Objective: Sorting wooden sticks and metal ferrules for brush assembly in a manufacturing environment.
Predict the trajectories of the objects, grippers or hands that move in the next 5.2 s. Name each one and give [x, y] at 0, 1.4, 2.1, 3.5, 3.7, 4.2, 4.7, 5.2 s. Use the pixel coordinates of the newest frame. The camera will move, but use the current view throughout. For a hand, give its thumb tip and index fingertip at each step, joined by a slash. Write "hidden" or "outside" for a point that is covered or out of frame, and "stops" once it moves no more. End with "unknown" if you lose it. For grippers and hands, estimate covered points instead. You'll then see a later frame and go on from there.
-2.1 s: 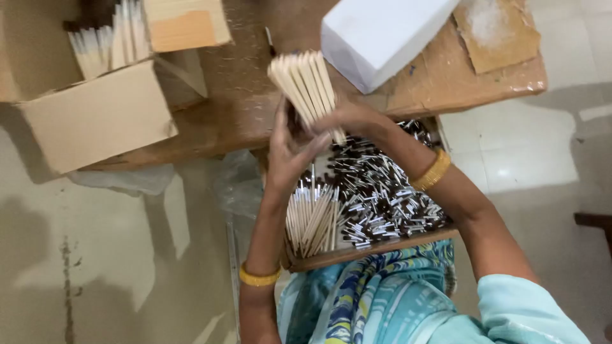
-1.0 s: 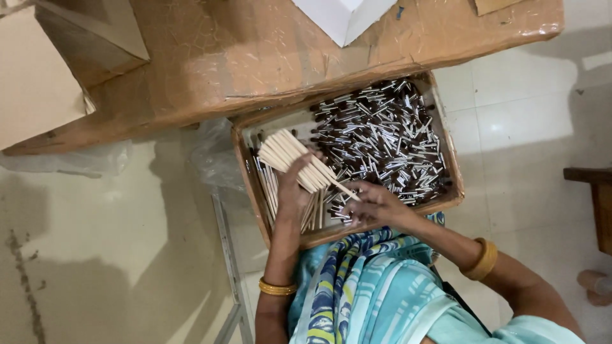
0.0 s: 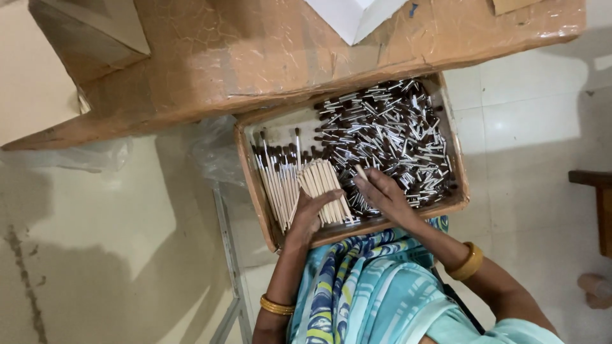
bundle of wooden sticks: [324, 189] [326, 187] [335, 197] [327, 194] [325, 193] [325, 198] [322, 199] [319, 198]
bundle of wooden sticks: [362, 176] [376, 206] [369, 181] [363, 219] [361, 218] [360, 216] [362, 215] [368, 209]
left hand: [332, 190]/[302, 185] [336, 190]/[325, 171] [349, 203]/[341, 182] [339, 198]/[342, 195] [337, 200]/[338, 193] [333, 202]/[328, 189] stops
right hand: [361, 182]/[356, 189] [355, 214]/[342, 199] [353, 191]/[352, 192] [366, 215]/[334, 203] [360, 217]/[334, 206] [358, 217]/[335, 208] [364, 222]/[336, 207] [350, 209]/[349, 197]

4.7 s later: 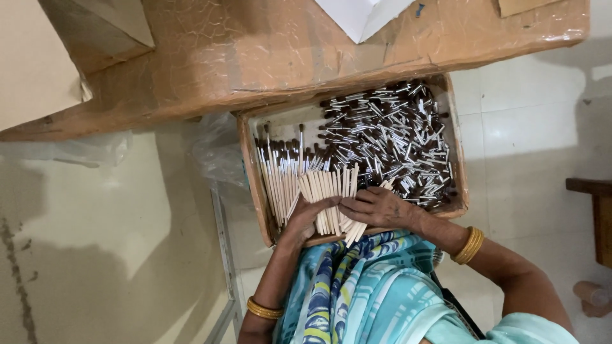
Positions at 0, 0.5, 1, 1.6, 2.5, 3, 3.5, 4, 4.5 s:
bundle of wooden sticks: [364, 216] [372, 210] [370, 194] [359, 221] [356, 187] [369, 195] [365, 195] [366, 182] [375, 191]
left hand: [335, 200]/[333, 186] [335, 196]/[332, 184] [337, 202]/[341, 199] [335, 200]/[335, 191] [344, 204]/[339, 184] [336, 208]/[338, 188] [340, 213]/[340, 188] [338, 208]/[335, 176] [333, 200]/[339, 179]
right hand: [366, 223]/[340, 206] [353, 209]/[353, 197] [359, 191]/[359, 196] [364, 227]/[338, 211] [343, 197]/[350, 183] [362, 213]/[362, 189] [346, 211]/[349, 189] [353, 191]/[357, 176] [365, 210]/[366, 191]

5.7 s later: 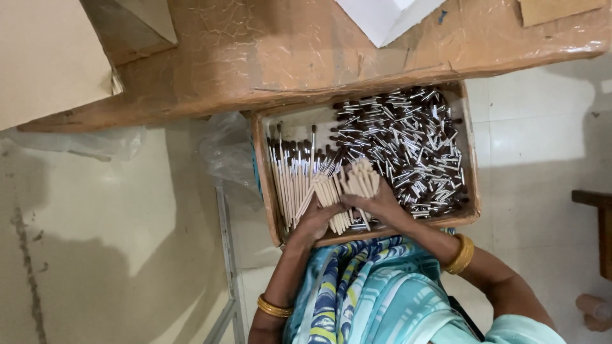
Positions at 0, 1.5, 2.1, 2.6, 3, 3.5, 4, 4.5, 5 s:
bundle of wooden sticks: [331, 202] [324, 199] [329, 203] [329, 202] [333, 204] [327, 200] [330, 193] [356, 187] [346, 214]
bundle of wooden sticks: [361, 186] [374, 204] [372, 182] [366, 220] [356, 184] [376, 193] [355, 221] hidden hidden
left hand: [346, 204]/[343, 184] [339, 203]/[350, 177] [341, 204]/[344, 175] [345, 210]/[349, 177] [344, 207]/[343, 188] [333, 207]/[347, 173] [344, 210]/[349, 179] [340, 201]/[346, 180] [337, 193]/[347, 168]
right hand: [349, 195]/[356, 179] [354, 221]/[358, 196] [353, 192]/[356, 174] [349, 223]/[351, 200] [341, 195]/[342, 177] [364, 207]/[371, 180] [359, 220]/[340, 208] [348, 193]/[356, 173] [342, 215]/[341, 182]

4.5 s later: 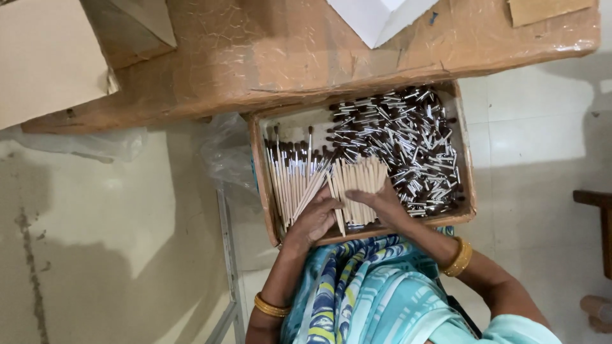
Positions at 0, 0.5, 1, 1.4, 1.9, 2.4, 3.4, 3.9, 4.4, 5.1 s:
bundle of wooden sticks: [358, 189] [348, 215] [344, 119] [320, 15] [320, 42] [292, 39] [492, 51] [516, 35] outside outside
white box cover: [377, 18] [377, 18] [377, 18] [377, 18] [377, 18] [377, 18] outside outside outside outside
left hand: [341, 203]/[347, 183] [339, 194]/[349, 170] [296, 124]/[326, 102] [337, 60]/outside [355, 64]/outside [318, 22]/outside [399, 71]/outside [286, 6]/outside [228, 25]/[242, 10] [232, 47]/[238, 35]
right hand: [350, 195]/[357, 176] [344, 216]/[343, 183] [318, 134]/[332, 70] [315, 69]/outside [304, 86]/[298, 36] [306, 96]/[317, 0] [465, 32]/[477, 29] [490, 12]/[508, 12] outside outside

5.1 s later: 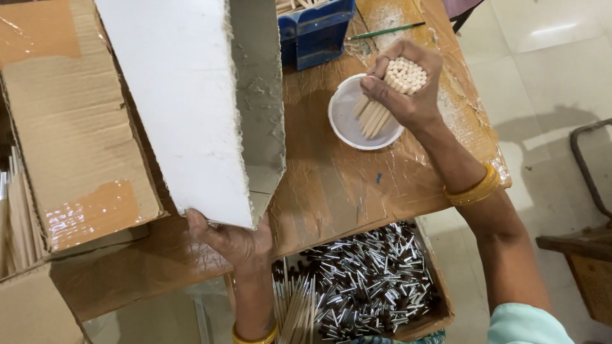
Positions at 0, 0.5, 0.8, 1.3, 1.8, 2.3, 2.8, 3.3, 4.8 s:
bundle of wooden sticks: [390, 94] [387, 95] [404, 84] [494, 60] [449, 29] [481, 32] [491, 138] [476, 194] [306, 295]
white box cover: [201, 105] [219, 102] [261, 103] [345, 105] [367, 115] [373, 123] [347, 239] stops
left hand: [198, 214]/[202, 189] [201, 211]/[212, 185] [218, 200]/[228, 176] [292, 192]/[252, 147] [345, 201]/[303, 153] [349, 198]/[303, 152] outside outside [325, 308]/[315, 288]
right hand: [365, 77]/[376, 74] [358, 79]/[370, 72] [397, 46]/[403, 47] [544, 3]/[536, 9] outside [473, 2]/outside [516, 101]/[512, 111] [546, 162]/[536, 171] [334, 226]/[327, 219]

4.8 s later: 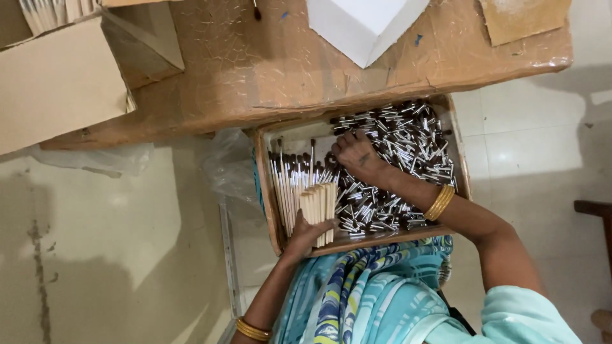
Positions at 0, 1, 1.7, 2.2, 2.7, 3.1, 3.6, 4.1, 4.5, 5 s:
bundle of wooden sticks: [318, 210] [318, 201] [289, 202] [315, 196] [325, 201] [301, 204] [288, 196] [296, 198] [313, 197] [330, 208]
brush with metal ferrule: hidden hidden hidden [353, 157] [352, 176] hidden hidden hidden hidden hidden
brush with metal ferrule: hidden hidden hidden hidden hidden hidden hidden [355, 158] [351, 176] hidden
left hand: [335, 223]/[328, 207] [337, 216]/[335, 200] [308, 208]/[302, 200] [332, 208]/[327, 190] [340, 214]/[332, 191] [314, 217]/[307, 202] [309, 208]/[281, 187] [310, 203]/[311, 196] [332, 207]/[333, 196] [335, 216]/[328, 196]
right hand: [356, 153]/[351, 145] [361, 160]/[357, 166] [356, 145]/[344, 135] [358, 148]/[354, 151] [353, 166]/[350, 170] [338, 149]/[340, 139] [355, 147]/[354, 139] [360, 152]/[353, 149] [365, 153]/[361, 157] [349, 172]/[348, 174]

